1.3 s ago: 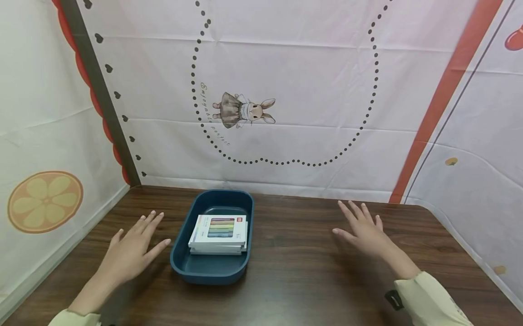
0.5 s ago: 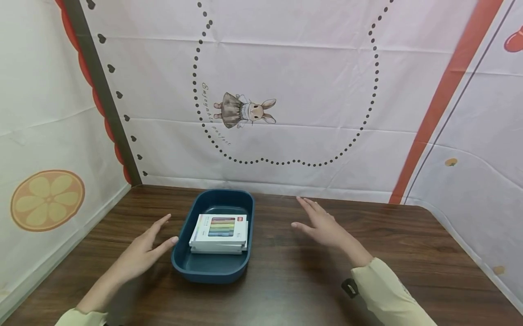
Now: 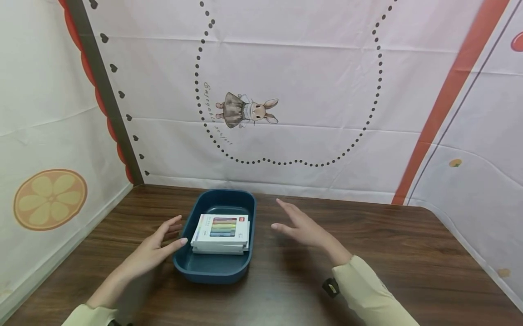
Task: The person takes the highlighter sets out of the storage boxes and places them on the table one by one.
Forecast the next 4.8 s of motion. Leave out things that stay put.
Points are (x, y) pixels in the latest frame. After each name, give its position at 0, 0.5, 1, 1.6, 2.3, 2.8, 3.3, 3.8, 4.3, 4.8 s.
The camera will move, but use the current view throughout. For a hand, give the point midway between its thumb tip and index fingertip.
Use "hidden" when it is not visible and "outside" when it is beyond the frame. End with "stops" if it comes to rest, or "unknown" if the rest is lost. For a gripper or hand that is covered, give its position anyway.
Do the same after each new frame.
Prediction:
white highlighter set box: (223, 228) (223, 228) (223, 228) (222, 228) (223, 228) (226, 224) (240, 220) (252, 216) (262, 216) (271, 214)
left hand: (178, 227) (185, 228) (188, 229) (191, 229) unknown
right hand: (271, 213) (255, 216) (241, 219) (233, 224) (232, 226) (236, 222) (249, 218) (263, 215) (273, 215) (281, 214)

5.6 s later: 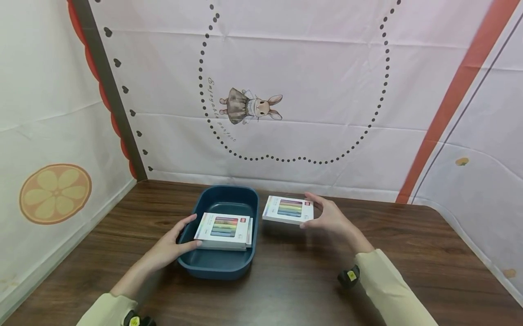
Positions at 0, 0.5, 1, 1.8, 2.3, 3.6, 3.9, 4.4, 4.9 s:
white highlighter set box: (288, 209) (292, 216) (291, 218) stops
right hand: (300, 209) (303, 216) (302, 216) (301, 219) (301, 219) (272, 205) (264, 204) (258, 206) (249, 208)

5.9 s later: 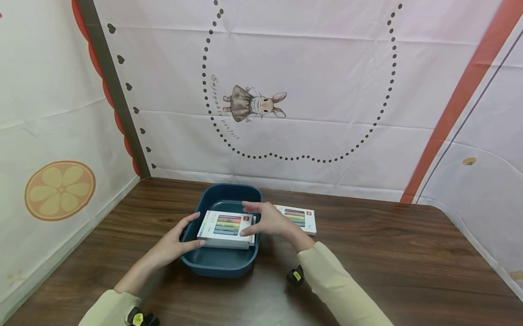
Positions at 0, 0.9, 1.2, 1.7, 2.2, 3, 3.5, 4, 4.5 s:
white highlighter set box: (226, 226) (226, 226) (226, 226) (226, 226) (226, 227) (225, 220) (234, 216) (245, 210) (259, 206)
right hand: (237, 217) (230, 224) (230, 225) (230, 226) (230, 227) (232, 222) (240, 218) (252, 213) (264, 210)

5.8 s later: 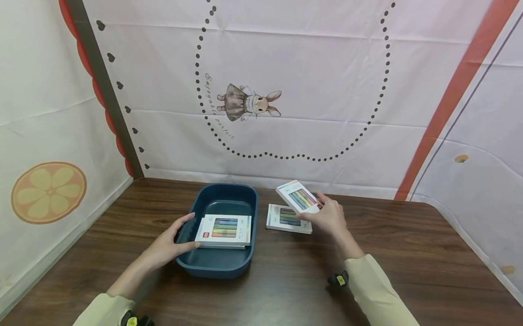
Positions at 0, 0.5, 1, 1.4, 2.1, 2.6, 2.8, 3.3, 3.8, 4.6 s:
white highlighter set box: (300, 198) (315, 199) (324, 204) (329, 208) (331, 214) (329, 218) (328, 218) stops
right hand: (306, 203) (322, 204) (331, 208) (336, 212) (337, 218) (335, 220) (335, 221) (339, 226) (337, 227) (335, 220)

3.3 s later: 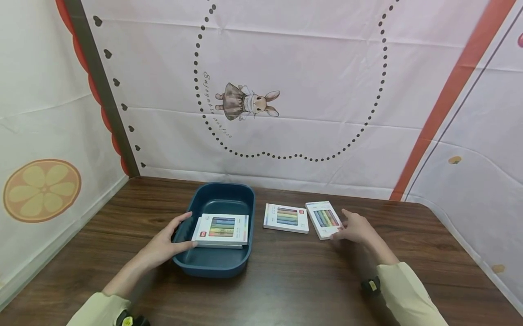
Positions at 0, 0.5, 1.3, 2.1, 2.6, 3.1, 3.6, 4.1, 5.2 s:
right hand: (335, 225) (334, 227) (332, 220) (318, 211) (305, 203) (290, 199) (273, 198) (254, 200) (232, 211)

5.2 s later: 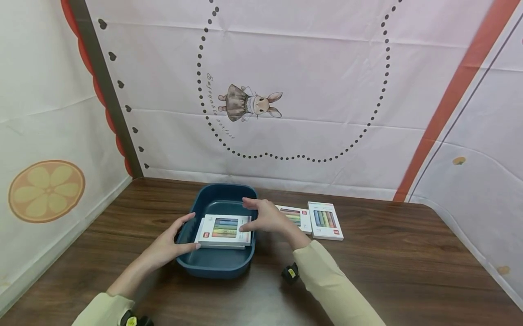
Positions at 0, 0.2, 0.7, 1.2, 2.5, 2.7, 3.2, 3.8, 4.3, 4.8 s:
white highlighter set box: (225, 229) (225, 229) (225, 229) (225, 229) (222, 228) (222, 228) (224, 224) (228, 219) (237, 215) (247, 214)
right hand: (237, 214) (235, 216) (230, 222) (229, 227) (228, 228) (228, 227) (229, 222) (235, 216) (245, 214) (256, 214)

